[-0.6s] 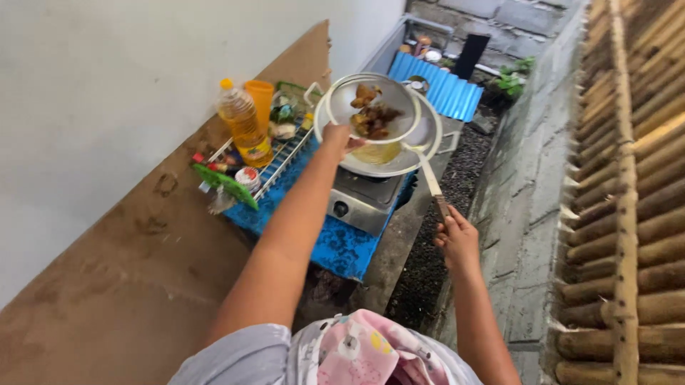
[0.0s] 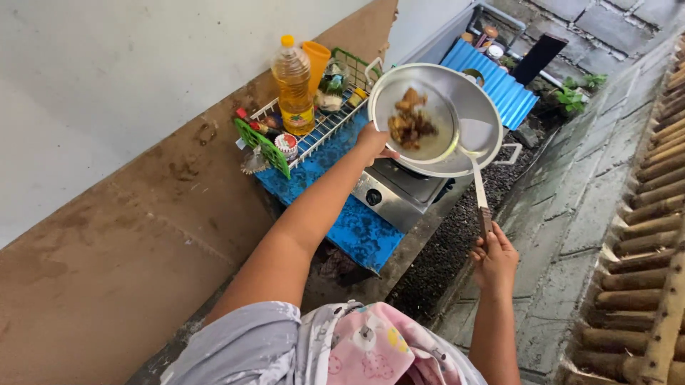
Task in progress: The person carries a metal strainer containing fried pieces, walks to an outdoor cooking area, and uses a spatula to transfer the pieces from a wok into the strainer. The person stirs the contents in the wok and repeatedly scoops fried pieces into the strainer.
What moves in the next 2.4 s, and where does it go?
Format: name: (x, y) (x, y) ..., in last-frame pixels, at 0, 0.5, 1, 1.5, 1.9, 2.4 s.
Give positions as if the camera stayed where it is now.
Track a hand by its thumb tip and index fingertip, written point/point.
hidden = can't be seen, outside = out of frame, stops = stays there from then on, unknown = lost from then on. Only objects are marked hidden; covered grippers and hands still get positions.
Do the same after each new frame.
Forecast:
round metal mesh strainer with fried pieces: (416, 121) (304, 103) (284, 131) (271, 135) (290, 157) (305, 138)
metal spatula with brown handle: (478, 184) (472, 185) (420, 182) (334, 205) (324, 208) (328, 212)
left hand: (386, 134)/(383, 122) (290, 128)/(283, 130) (264, 157)/(263, 153) (252, 161)/(246, 157) (275, 178)/(269, 173) (297, 157)/(292, 155)
right hand: (489, 232)/(492, 220) (484, 236)/(487, 222) (443, 257)/(447, 237) (354, 249)/(353, 228) (359, 253)/(345, 231) (358, 267)/(363, 239)

